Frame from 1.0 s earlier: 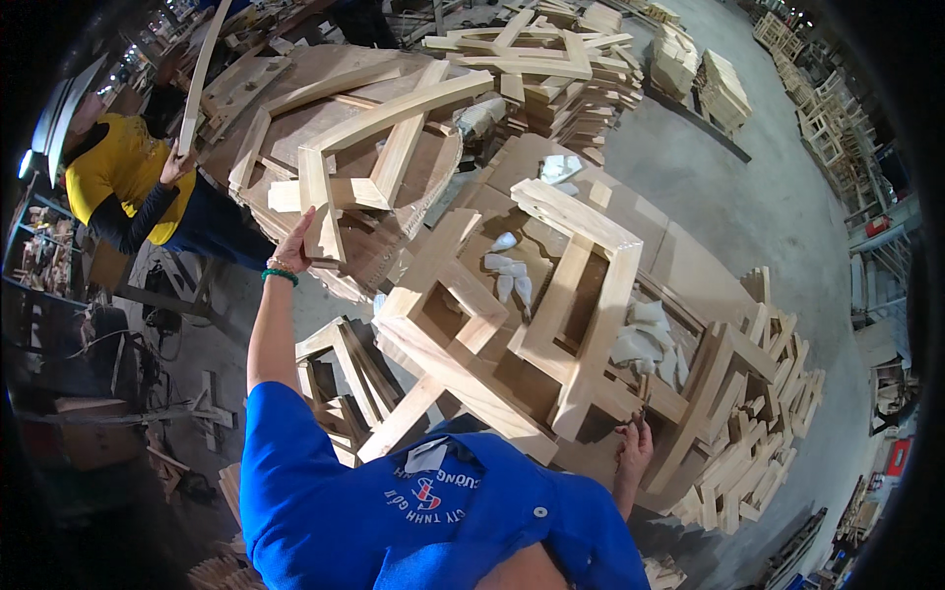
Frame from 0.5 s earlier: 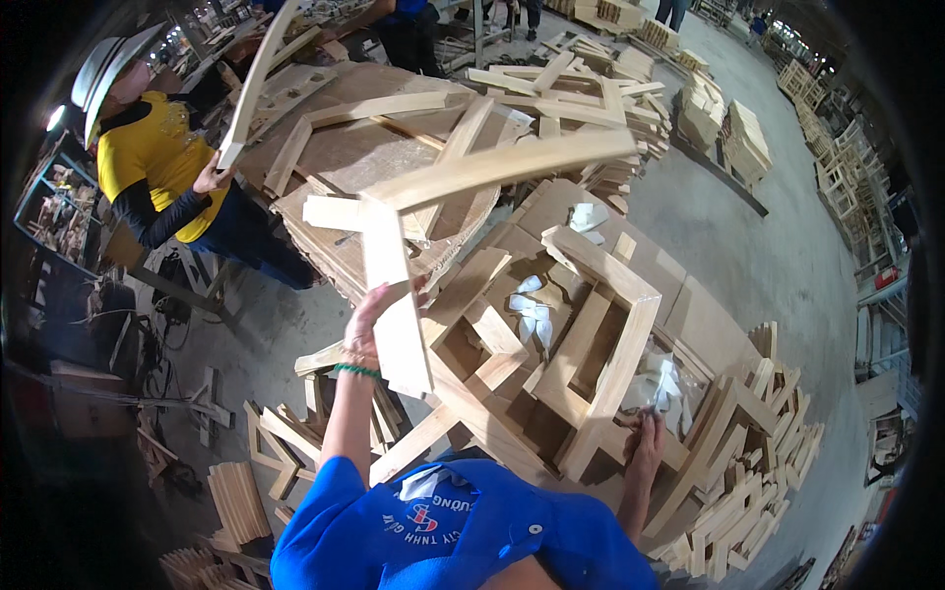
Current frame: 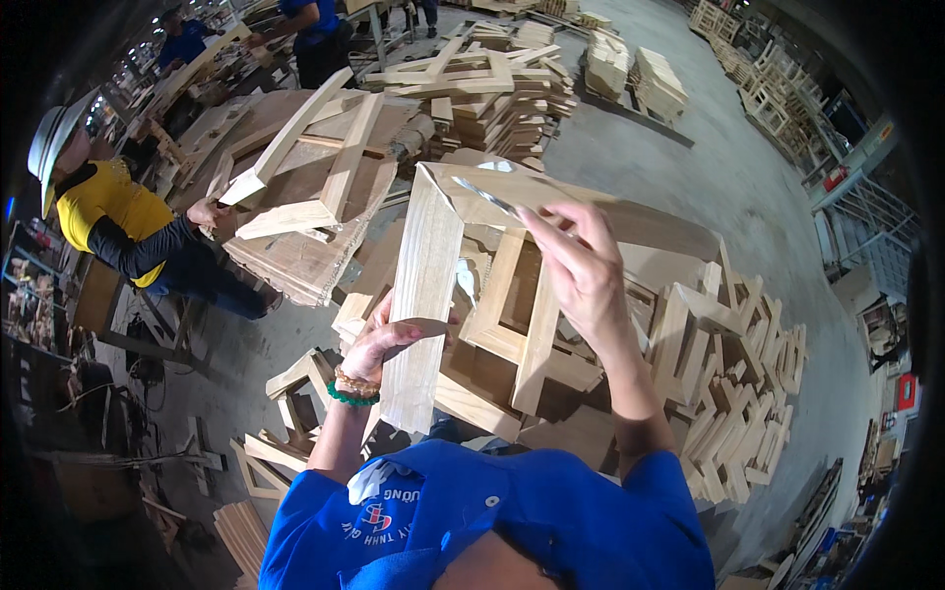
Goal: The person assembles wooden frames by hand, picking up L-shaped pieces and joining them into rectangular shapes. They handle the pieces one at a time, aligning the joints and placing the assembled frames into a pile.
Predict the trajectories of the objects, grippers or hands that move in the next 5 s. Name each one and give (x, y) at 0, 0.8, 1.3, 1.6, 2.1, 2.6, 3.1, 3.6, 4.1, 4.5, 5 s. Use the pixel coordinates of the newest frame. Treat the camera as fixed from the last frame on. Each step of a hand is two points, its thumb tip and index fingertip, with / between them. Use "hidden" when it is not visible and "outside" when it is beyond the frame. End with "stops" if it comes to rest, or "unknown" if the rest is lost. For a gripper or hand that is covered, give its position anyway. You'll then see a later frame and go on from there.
L-shaped wooden piece: (475, 195) (543, 235) (506, 198) (551, 281) (536, 304) (577, 368) (582, 356) (594, 381) (684, 382) (712, 376) (712, 366)
thin metal scraper knife: (499, 202) (525, 262) (663, 243) (595, 164) (584, 216) (625, 313) (618, 348) (610, 380) (664, 473) (634, 551) (648, 517)
left hand: (414, 333)/(433, 288) (465, 359)/(478, 307) (464, 368)/(446, 290) (418, 345)/(464, 318) (436, 357)/(438, 304) (461, 356)/(477, 347) (462, 355)/(485, 333) (471, 372)/(493, 360) (596, 395)/(612, 363) (651, 396)/(656, 365) (645, 364)/(645, 321)
right hand: (544, 245)/(527, 212) (568, 316)/(552, 287) (626, 254)/(595, 250) (556, 197)/(540, 194) (545, 233)/(534, 220) (603, 338)/(603, 342) (627, 366)/(642, 340) (607, 384)/(613, 378) (655, 464)/(652, 459) (629, 540)/(628, 536) (637, 513)/(634, 509)

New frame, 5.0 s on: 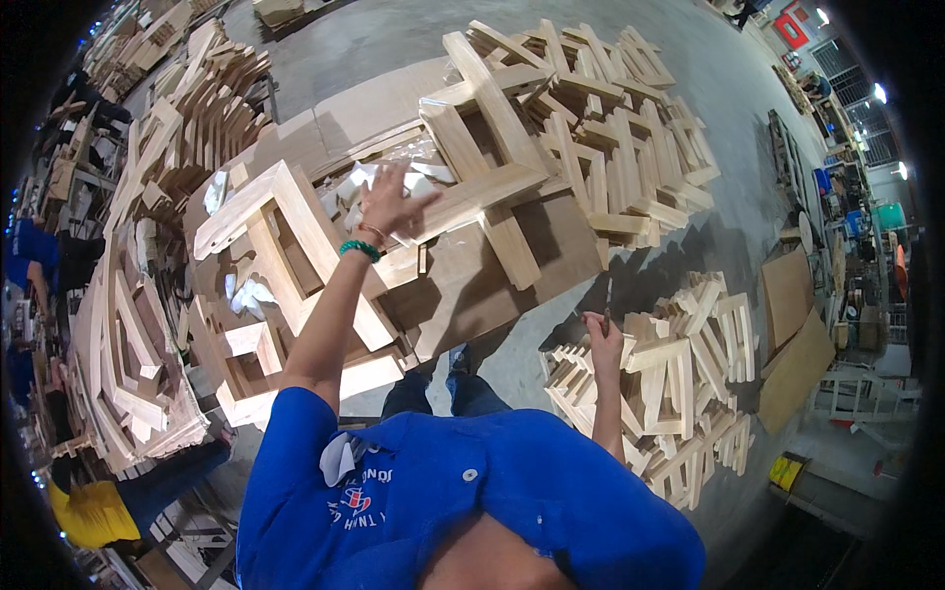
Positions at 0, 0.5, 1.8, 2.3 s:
thin metal scraper knife: (607, 310) hidden (425, 240) (408, 231)
L-shaped wooden piece: (106, 361) (106, 361) (103, 373) (64, 368)
left hand: (440, 197)/(408, 161) (444, 228)/(436, 193) (132, 417)/(139, 409) (145, 463)/(143, 424)
right hand: (592, 317)/(587, 314) (587, 311)/(582, 307) (426, 249)/(425, 249) (407, 248)/(402, 248)

